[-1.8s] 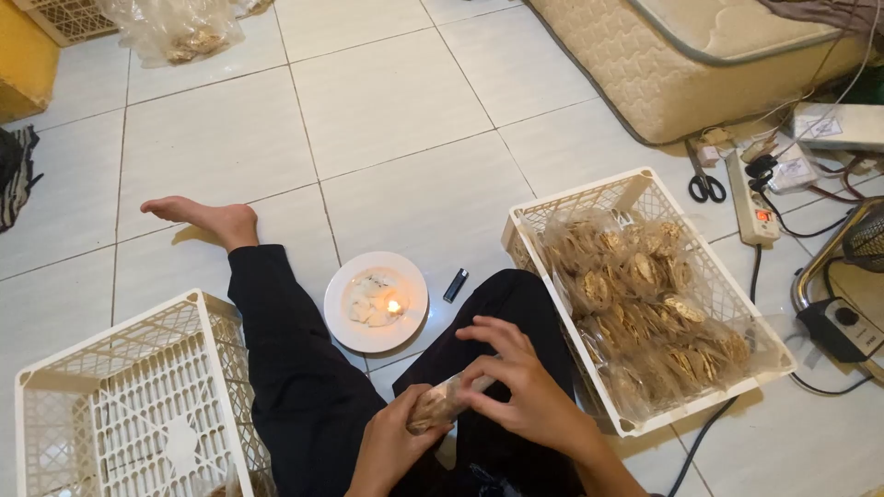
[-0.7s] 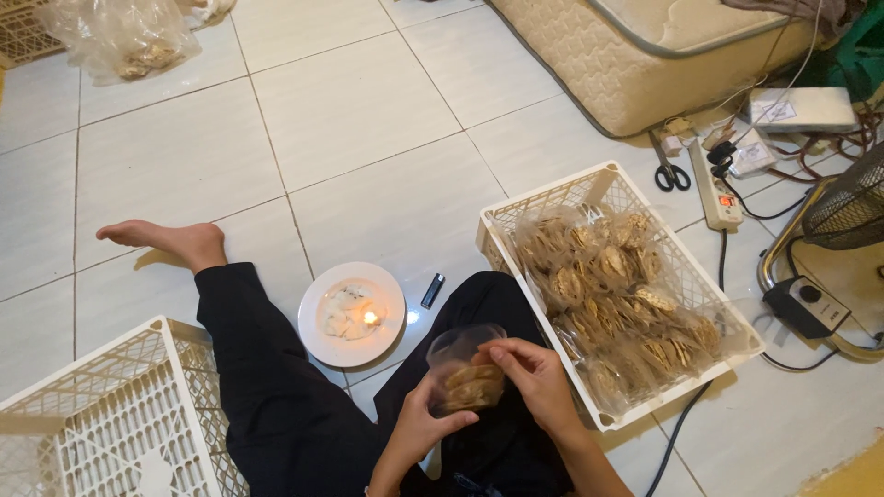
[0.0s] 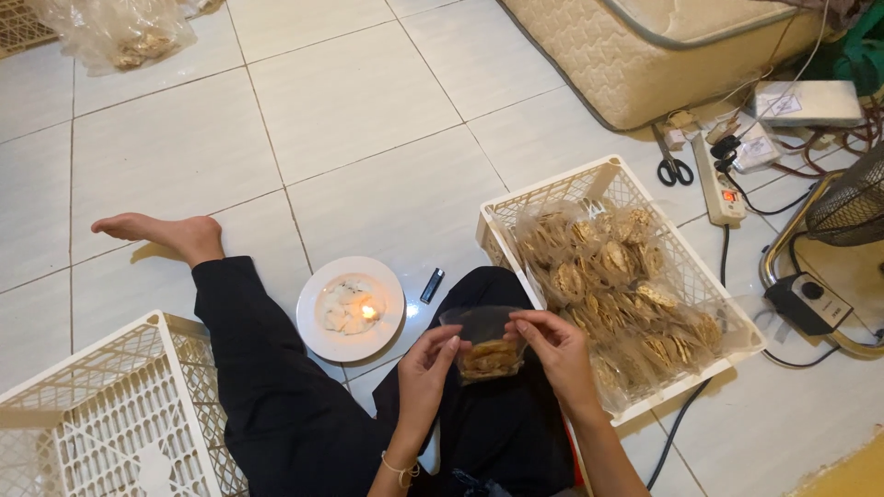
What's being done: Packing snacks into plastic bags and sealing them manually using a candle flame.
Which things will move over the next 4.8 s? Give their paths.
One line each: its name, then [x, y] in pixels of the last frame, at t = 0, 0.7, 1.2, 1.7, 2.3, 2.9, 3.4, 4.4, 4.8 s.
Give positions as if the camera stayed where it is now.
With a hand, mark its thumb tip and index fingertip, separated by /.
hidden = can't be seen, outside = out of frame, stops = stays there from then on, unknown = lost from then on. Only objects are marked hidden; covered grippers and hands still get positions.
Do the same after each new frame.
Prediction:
clear plastic bag of round snacks: [486, 347] [488, 325] [487, 331] [486, 335] [481, 341] [505, 333] [500, 337] [504, 348] [504, 348]
left hand: [457, 339]/[463, 330] [448, 316]/[455, 309] [452, 324]/[449, 312] [460, 335]/[458, 313] [451, 341]/[457, 329] [472, 332]/[476, 314] [464, 333]/[471, 323] [489, 333]/[495, 336] [496, 331]/[495, 339]
right hand: [517, 324]/[509, 316] [522, 311]/[529, 274] [529, 319]/[524, 299] [516, 331]/[512, 300] [514, 333]/[519, 295] [552, 318]/[527, 305] [530, 325]/[521, 315] [521, 335]/[517, 334] [520, 331]/[510, 323]

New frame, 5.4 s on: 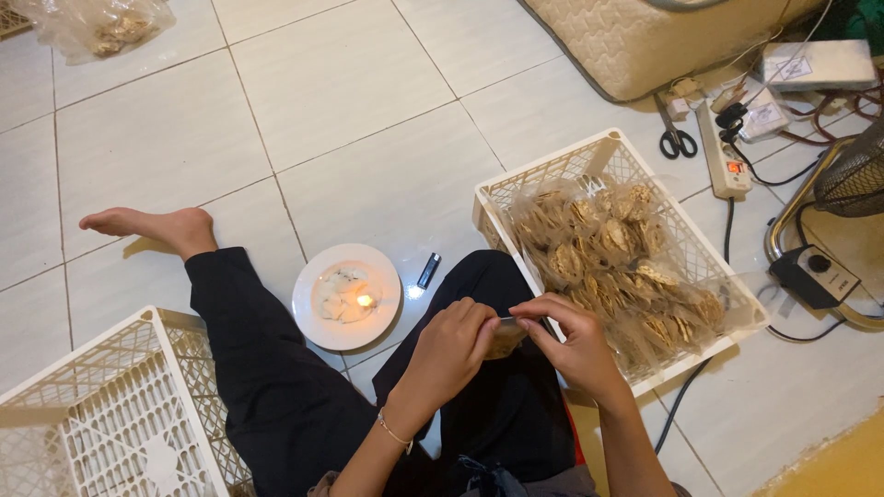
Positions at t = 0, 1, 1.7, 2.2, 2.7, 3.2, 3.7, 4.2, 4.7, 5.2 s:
clear plastic bag of round snacks: [500, 337] [506, 336] [509, 336] [513, 336] [497, 337] [498, 330] [481, 323] [447, 331] [411, 354] [381, 354]
left hand: [496, 321]/[496, 323] [502, 317]/[503, 326] [509, 319]/[500, 327] [507, 312]/[505, 332] [491, 308]/[497, 334] [499, 311]/[500, 311] [475, 308]/[482, 307] [436, 311]/[446, 312] [357, 321]/[365, 302] [335, 329]/[348, 324]
right hand: [516, 320]/[506, 312] [523, 320]/[518, 310] [525, 320]/[517, 313] [532, 312]/[521, 305] [515, 328]/[506, 314] [511, 314]/[502, 314] [492, 306]/[485, 284] [474, 306]/[462, 307] [429, 306]/[419, 314] [399, 308]/[394, 312]

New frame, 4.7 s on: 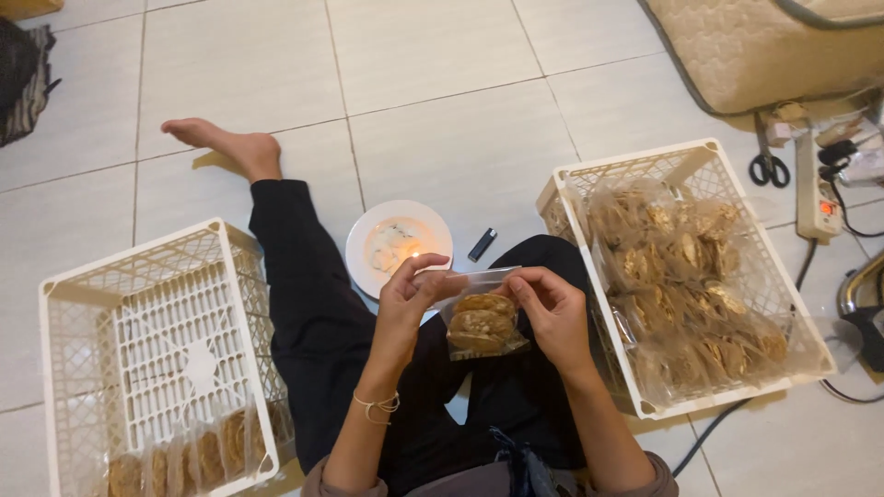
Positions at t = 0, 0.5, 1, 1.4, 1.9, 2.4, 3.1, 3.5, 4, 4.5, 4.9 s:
clear plastic bag of round snacks: [485, 319] [447, 313] [422, 306] [409, 303] stops
left hand: [442, 274]/[447, 258] [408, 278]/[420, 277] [381, 273]/[397, 277] [371, 268]/[383, 274] [372, 257]/[380, 264] [373, 271]/[382, 278] stops
right hand: [512, 277]/[500, 282] [475, 272]/[468, 275] [447, 268]/[442, 269] [431, 272]/[428, 272] [426, 263]/[424, 263] [421, 272]/[428, 277] stops

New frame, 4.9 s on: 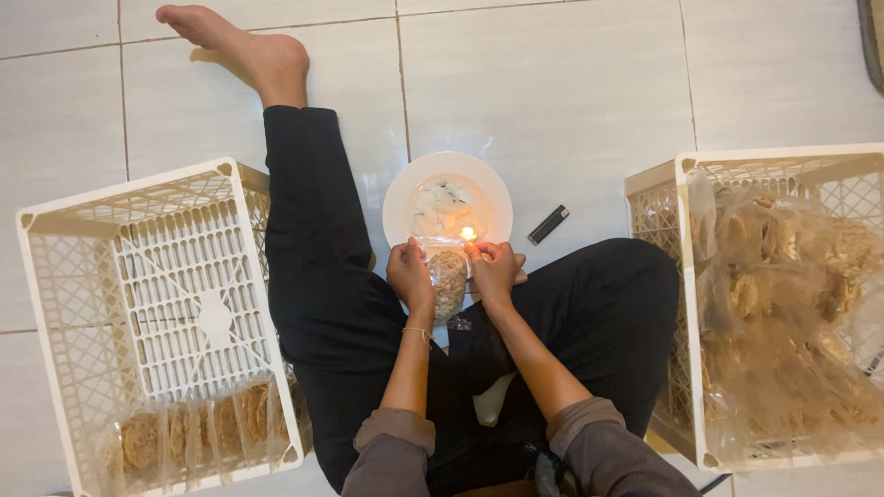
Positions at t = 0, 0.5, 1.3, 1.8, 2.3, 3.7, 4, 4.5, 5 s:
left hand: [412, 241]/[422, 250] [412, 239]/[420, 247] [420, 238]/[427, 249] [424, 240]/[434, 247] [423, 242]/[432, 249] [431, 241]/[438, 246] [429, 240]/[436, 245] stops
right hand: [467, 246]/[475, 254] [469, 245]/[475, 253] [479, 249]/[480, 254] [484, 248]/[483, 249] [488, 243]/[488, 240] [485, 241]/[485, 231] [489, 241]/[485, 233] [480, 248]/[482, 256] [478, 245]/[479, 251]

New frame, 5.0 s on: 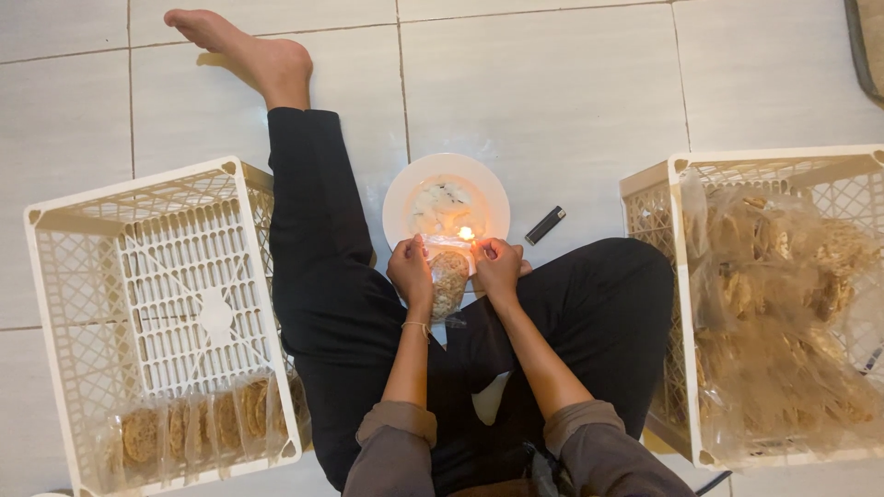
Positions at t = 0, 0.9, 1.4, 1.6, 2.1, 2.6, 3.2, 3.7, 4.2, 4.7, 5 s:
clear plastic bag of round snacks: [449, 277] [450, 277] [451, 276] [453, 276] [457, 277] [463, 279] stops
left hand: [420, 239]/[425, 246] [421, 238]/[427, 245] [422, 238]/[430, 249] [425, 238]/[432, 253] [431, 236]/[437, 248] [435, 240]/[441, 247] [438, 240]/[443, 244] [443, 241]/[447, 244] [450, 244]/[453, 244] [452, 243]/[454, 245] [441, 240]/[443, 243]
right hand: [474, 246]/[475, 252] [478, 248]/[479, 253] [478, 246]/[479, 253] [482, 249]/[482, 254] [486, 249]/[487, 256] [493, 253]/[491, 257] [489, 244]/[484, 247] [479, 249]/[478, 249] [474, 253]/[477, 248] [475, 248]/[482, 232] [487, 244]/[486, 246]

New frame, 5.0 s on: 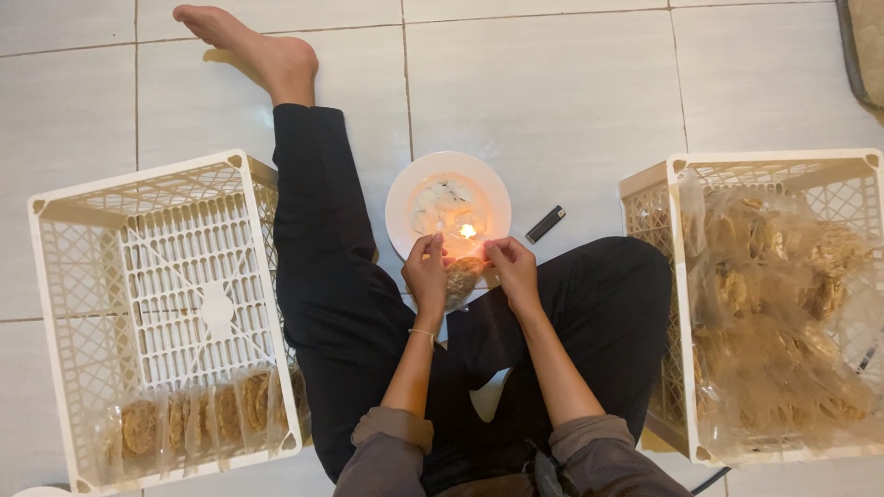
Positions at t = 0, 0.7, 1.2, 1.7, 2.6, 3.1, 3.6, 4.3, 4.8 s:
left hand: [440, 236]/[443, 239] [438, 234]/[441, 241] [439, 233]/[443, 239] [442, 233]/[447, 238] [452, 232]/[455, 238] [453, 232]/[458, 240] [448, 232]/[453, 237] [460, 234]/[463, 239] [467, 237]/[469, 238]
right hand: [485, 241]/[484, 243] [486, 240]/[487, 240] [487, 238]/[487, 238] [489, 239]/[490, 239] [500, 242]/[500, 243] [504, 244]/[503, 245] [497, 238]/[492, 238] [496, 240]/[493, 232] [486, 255]/[483, 232]

